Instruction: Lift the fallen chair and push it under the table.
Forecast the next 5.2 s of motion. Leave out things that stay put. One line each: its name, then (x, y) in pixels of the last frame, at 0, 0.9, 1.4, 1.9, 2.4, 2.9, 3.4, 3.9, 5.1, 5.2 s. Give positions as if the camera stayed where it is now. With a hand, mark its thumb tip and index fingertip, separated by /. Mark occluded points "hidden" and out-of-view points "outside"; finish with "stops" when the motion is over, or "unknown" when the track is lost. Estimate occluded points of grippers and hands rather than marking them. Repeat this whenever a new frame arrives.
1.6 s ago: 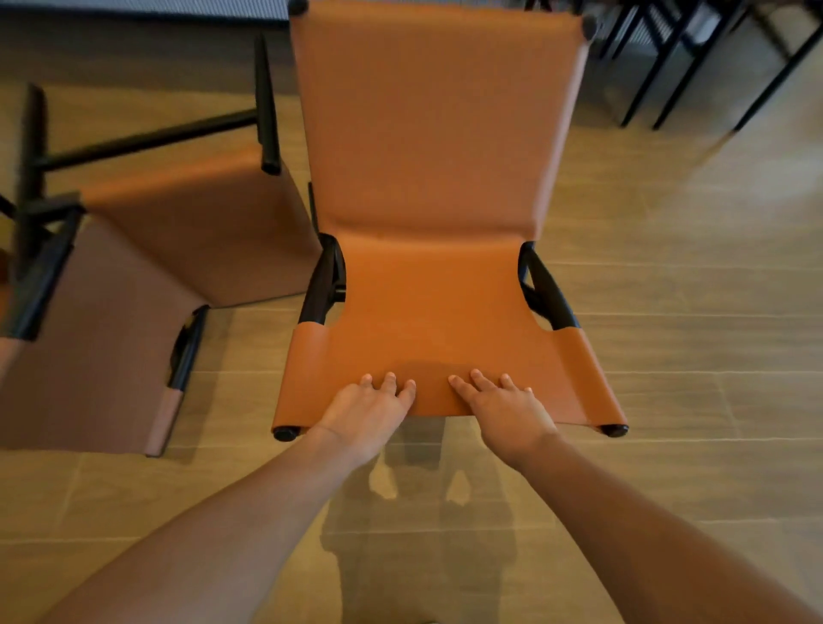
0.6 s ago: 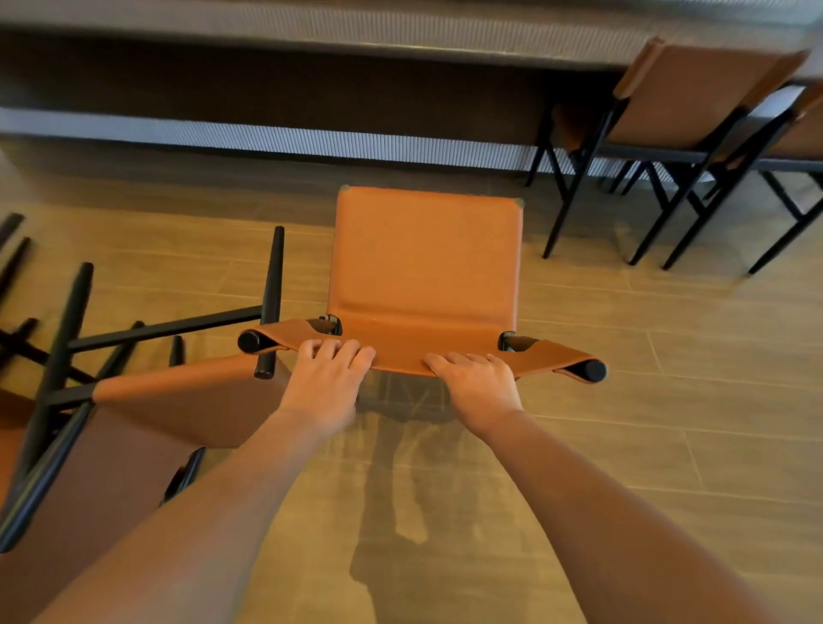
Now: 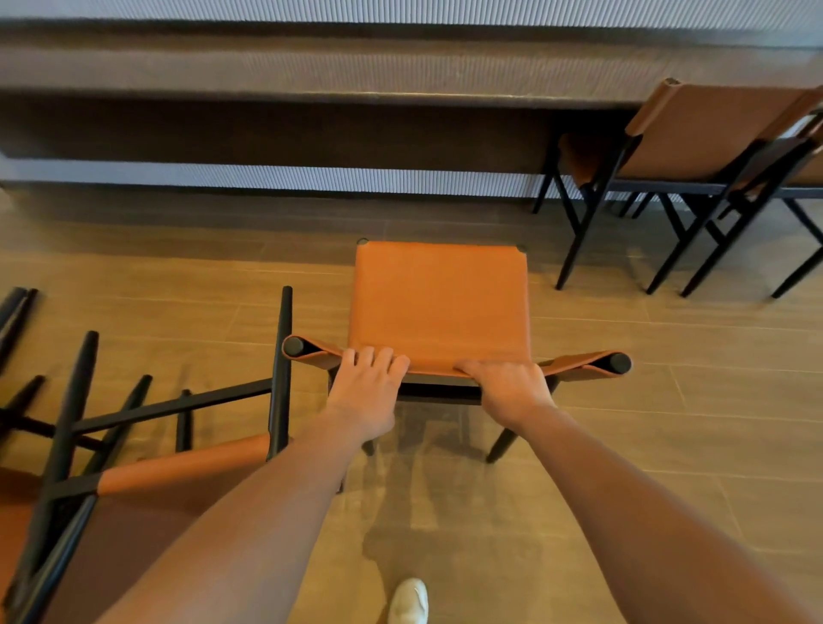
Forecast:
orange leather chair with black frame: (440, 341) (445, 294) (445, 291) (447, 284) (454, 247) (454, 221) (455, 177) (455, 148) (467, 94) (473, 86)
left hand: (388, 397)/(402, 356) (397, 337)/(407, 304) (387, 294)/(386, 318) (399, 270)/(394, 287) (416, 225)/(406, 233) (417, 176)/(412, 177) (415, 119)/(415, 120) (420, 83)/(416, 87) (435, 55)/(432, 63) (441, 45)/(437, 54)
right hand: (484, 378)/(453, 356) (479, 321)/(452, 305) (507, 301)/(500, 327) (495, 288)/(497, 289) (500, 232)/(507, 224) (499, 182)/(506, 174) (494, 123)/(496, 128) (493, 90)/(492, 103) (499, 54)/(497, 61) (505, 48)/(503, 56)

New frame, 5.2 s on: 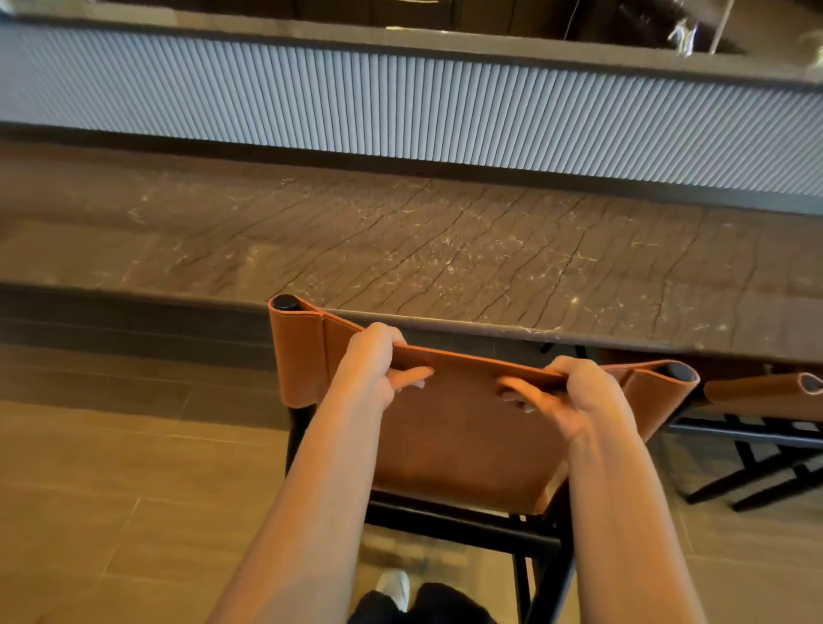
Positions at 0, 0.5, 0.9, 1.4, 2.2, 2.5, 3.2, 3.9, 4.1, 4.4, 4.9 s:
orange leather chair with black frame: (465, 457) (522, 363) (529, 362) (525, 379) (526, 411) (518, 397) (518, 375) (520, 364) (520, 365) (526, 367) (544, 384)
left hand: (409, 356)/(404, 354) (480, 312)/(478, 301) (493, 322)/(490, 315) (491, 354)/(484, 347) (473, 415)/(468, 423) (477, 402)/(465, 396) (483, 376)/(477, 362) (486, 360)/(482, 351) (487, 359)/(483, 352) (486, 349)/(488, 348) (515, 410)/(519, 404)
right hand: (534, 380)/(528, 373) (582, 326)/(585, 311) (590, 335)/(591, 323) (592, 364)/(592, 354) (607, 427)/(598, 426) (602, 412)/(594, 403) (607, 385)/(604, 371) (593, 373)/(591, 365) (592, 374)/(591, 366) (593, 364)/(587, 363) (630, 387)/(608, 391)

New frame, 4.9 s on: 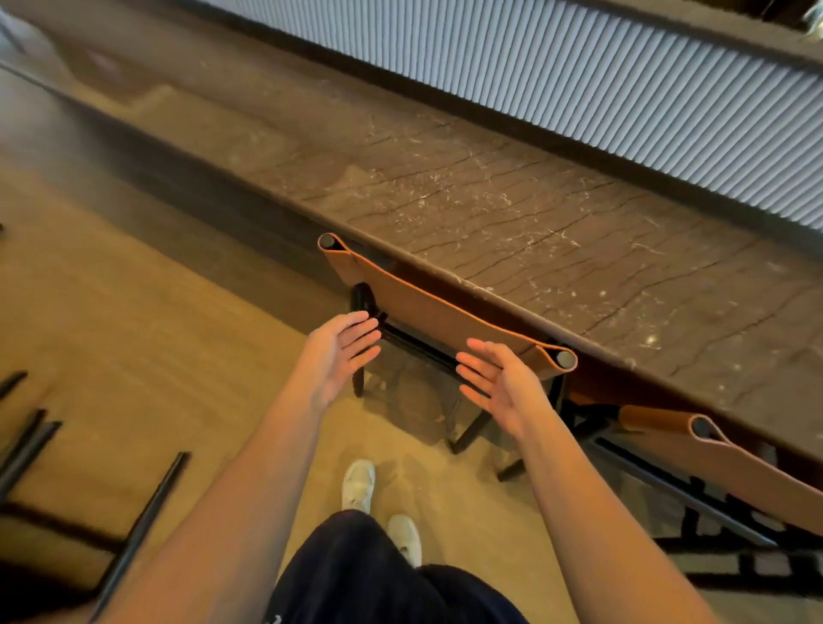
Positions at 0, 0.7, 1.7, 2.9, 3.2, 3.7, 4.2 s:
left hand: (353, 317)/(369, 318) outside unknown
right hand: (484, 347)/(464, 343) (148, 546)/(124, 552) outside outside outside outside outside

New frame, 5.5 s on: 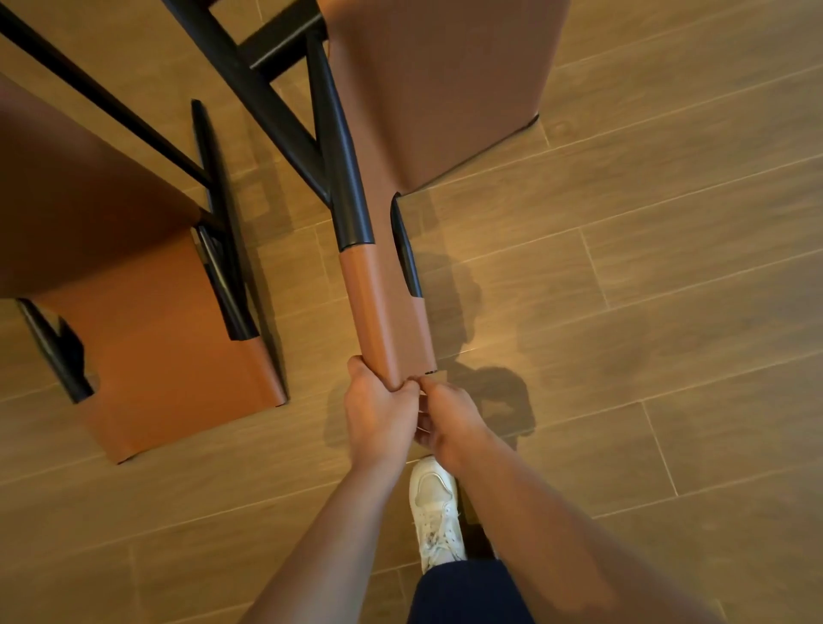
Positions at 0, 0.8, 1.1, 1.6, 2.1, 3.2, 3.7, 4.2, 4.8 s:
orange leather chair with black frame: (399, 142) (384, 35) outside outside outside outside outside outside outside
left hand: (407, 376)/(380, 363) (408, 255)/(376, 255) outside unknown
right hand: (413, 384)/(400, 383) (388, 295)/(406, 290) (333, 89)/(340, 49) outside unknown

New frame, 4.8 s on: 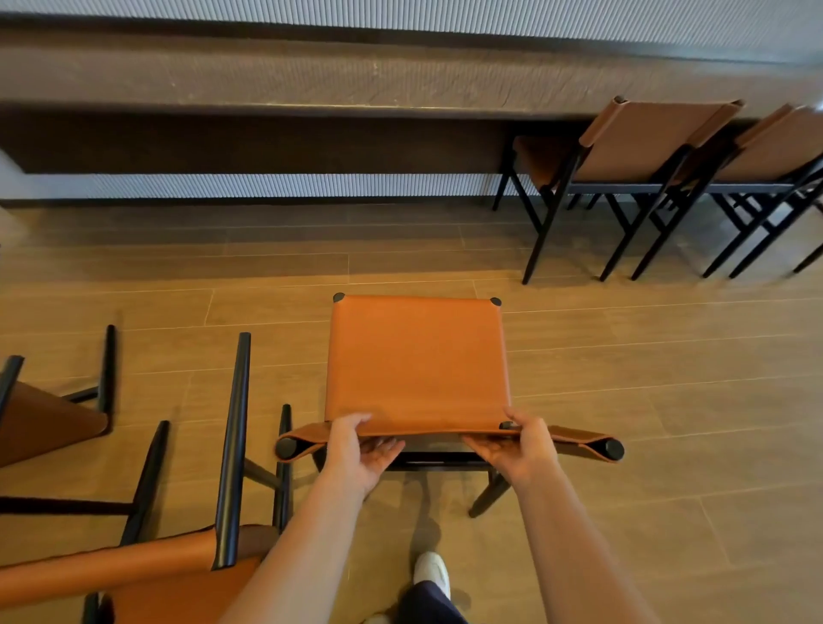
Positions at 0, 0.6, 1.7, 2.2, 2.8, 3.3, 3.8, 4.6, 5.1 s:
orange leather chair with black frame: (419, 399) (438, 315) (434, 217) (439, 186) (454, 99) (452, 100) (453, 103) (463, 132) (471, 128)
left hand: (376, 415)/(378, 422) (383, 290)/(379, 289) (392, 139)/(384, 152) (390, 128)/(386, 142) (413, 50)/(417, 47) (424, 73)/(419, 70) (422, 81)/(419, 80) (422, 136)/(425, 132) (445, 126)/(442, 129)
right hand: (495, 408)/(493, 412) (491, 294)/(499, 283) (483, 163)/(481, 172) (474, 133)/(470, 136) (485, 66)/(484, 55) (482, 85)/(483, 84) (481, 88)/(477, 92) (484, 136)/(482, 137) (505, 125)/(504, 125)

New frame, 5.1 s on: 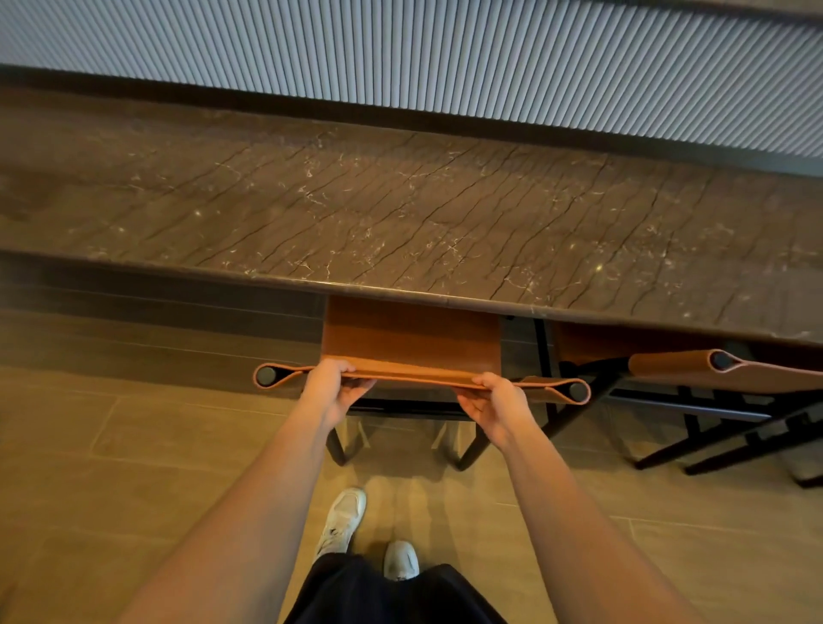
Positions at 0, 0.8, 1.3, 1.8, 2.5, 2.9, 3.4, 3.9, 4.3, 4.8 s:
orange leather chair with black frame: (411, 363) (393, 339) (386, 360) stops
left hand: (352, 371)/(356, 360) (322, 301)/(328, 309) (279, 356)/(301, 347) outside unknown
right hand: (472, 381)/(472, 374) (444, 335)/(428, 344) (418, 360)/(400, 357) (205, 562)/(179, 553) outside unknown

